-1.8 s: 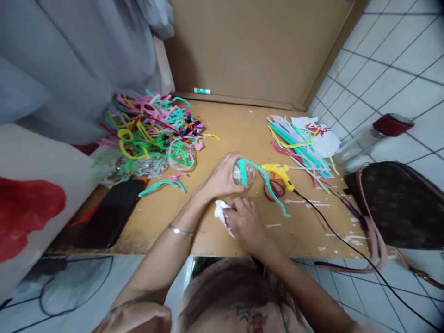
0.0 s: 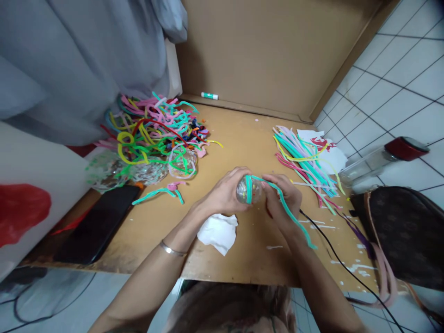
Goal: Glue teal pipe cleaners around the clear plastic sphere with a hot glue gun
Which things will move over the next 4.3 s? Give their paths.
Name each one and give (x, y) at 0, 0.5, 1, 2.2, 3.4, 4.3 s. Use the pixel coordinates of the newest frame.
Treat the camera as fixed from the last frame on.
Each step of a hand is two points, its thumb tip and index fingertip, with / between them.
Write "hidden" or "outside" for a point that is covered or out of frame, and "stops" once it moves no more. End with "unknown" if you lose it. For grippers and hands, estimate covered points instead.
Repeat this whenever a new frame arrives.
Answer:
teal pipe cleaner: (281, 196) (280, 201) (275, 202) (275, 202) (269, 207) (269, 207)
right hand: (252, 183)/(248, 181) (252, 184)/(246, 186) (251, 188)/(243, 185) (249, 187)/(242, 186) (246, 192)/(237, 187) (245, 193)/(237, 187)

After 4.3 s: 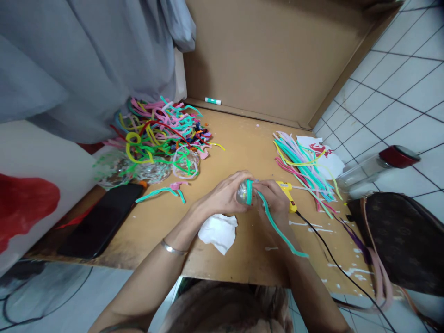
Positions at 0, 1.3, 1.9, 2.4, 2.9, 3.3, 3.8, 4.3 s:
teal pipe cleaner: (267, 209) (256, 212) (258, 211) (259, 208) (258, 210) (261, 207) (263, 203) (260, 202)
white tissue: (219, 231) (210, 233) (223, 245) (233, 242) (222, 238) (226, 235) (216, 233) (216, 243)
left hand: (236, 207)/(244, 183) (241, 208)/(244, 183) (240, 206)/(243, 182) (240, 206)/(243, 182) (240, 207)/(242, 181) (242, 204)/(245, 178) (244, 201)/(248, 177) (243, 199)/(244, 174)
right hand: (245, 194)/(237, 188) (205, 227)/(206, 226) (222, 267)/(220, 274) (229, 253)/(222, 242) (217, 238)/(213, 239) (213, 263)/(203, 248) (198, 270)/(193, 245) (219, 246)/(221, 241)

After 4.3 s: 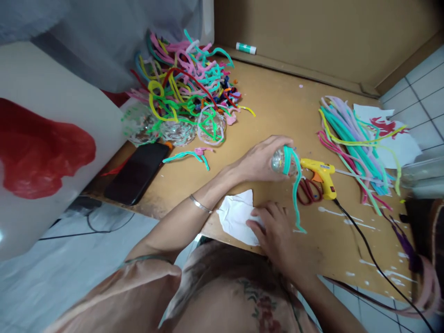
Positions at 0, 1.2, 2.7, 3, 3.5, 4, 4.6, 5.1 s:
clear plastic sphere: (284, 162) (286, 161) (283, 161) (281, 160) (282, 156) (283, 157) (284, 154) (295, 148)
teal pipe cleaner: (296, 185) (301, 184) (302, 169) (301, 169) (303, 175) (299, 178) (301, 174) (314, 170)
white tissue: (238, 216) (241, 209) (239, 223) (240, 224) (239, 225) (237, 222) (223, 204) (223, 196)
left hand: (275, 178)/(282, 149) (274, 176)/(284, 149) (279, 178)/(292, 152) (280, 174)/(290, 151) (275, 175)/(283, 146) (274, 174)/(283, 147) (275, 172)/(283, 143) (283, 169)/(291, 134)
right hand: (240, 219)/(242, 215) (232, 237)/(212, 221) (274, 245)/(262, 223) (274, 239)/(260, 224) (276, 242)/(262, 231) (260, 242)/(248, 238) (204, 238)/(195, 226) (193, 233)/(189, 223)

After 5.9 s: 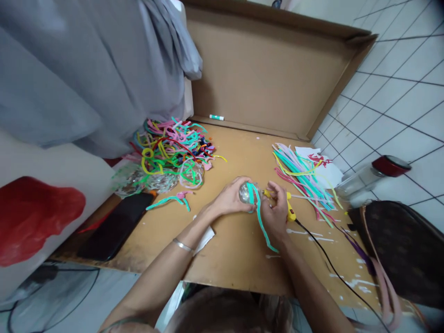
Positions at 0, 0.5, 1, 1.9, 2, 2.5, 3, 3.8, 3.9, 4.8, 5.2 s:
clear plastic sphere: (248, 194) (247, 201) (247, 203) stops
teal pipe cleaner: (259, 210) (266, 216) (270, 218) (272, 222) (272, 222) (272, 225) (272, 225) (272, 224) (272, 224) (275, 221) (275, 220)
left hand: (242, 209)/(242, 185) (239, 214)/(242, 190) (240, 216)/(243, 191) (241, 219)/(243, 191) (241, 219)/(242, 192) (240, 221)/(240, 194) (240, 221)/(241, 195) (241, 221)/(244, 195) (242, 221)/(244, 195) (242, 221)/(244, 198) (241, 221)/(245, 199)
right hand: (254, 198)/(258, 185) (248, 201)/(245, 197) (247, 202)/(244, 204) (247, 204)/(243, 205) (248, 205)/(243, 205) (247, 206)/(243, 206) (245, 206)/(241, 205) (246, 205)/(242, 205) stops

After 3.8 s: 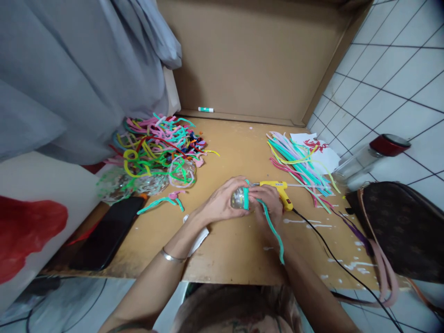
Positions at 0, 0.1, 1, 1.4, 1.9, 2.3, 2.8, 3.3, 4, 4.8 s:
teal pipe cleaner: (268, 216) (268, 215) (271, 212) (271, 211) (270, 212) (268, 214) (265, 216) (265, 215) (267, 214) (283, 194)
right hand: (240, 198)/(236, 199) (241, 198)/(236, 199) (242, 196)/(238, 196) (242, 196)/(238, 196) (240, 197)/(236, 197) (238, 198)/(235, 197) (238, 200)/(234, 197) (238, 199)/(234, 197) (239, 198)/(234, 197) (240, 188)/(239, 192)

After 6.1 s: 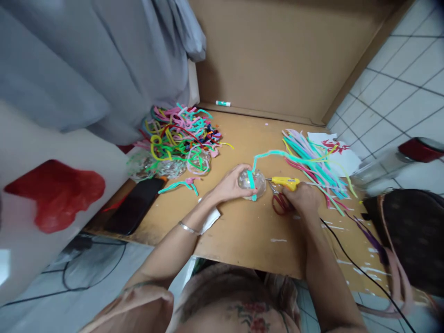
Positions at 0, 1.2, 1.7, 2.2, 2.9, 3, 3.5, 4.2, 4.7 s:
teal pipe cleaner: (284, 154) (285, 155) (287, 158) (287, 158) (288, 161) (288, 161) (287, 165) stops
yellow hot glue gun: (287, 183) (287, 171) stops
right hand: (273, 188)/(284, 190) (275, 180)/(284, 178) stops

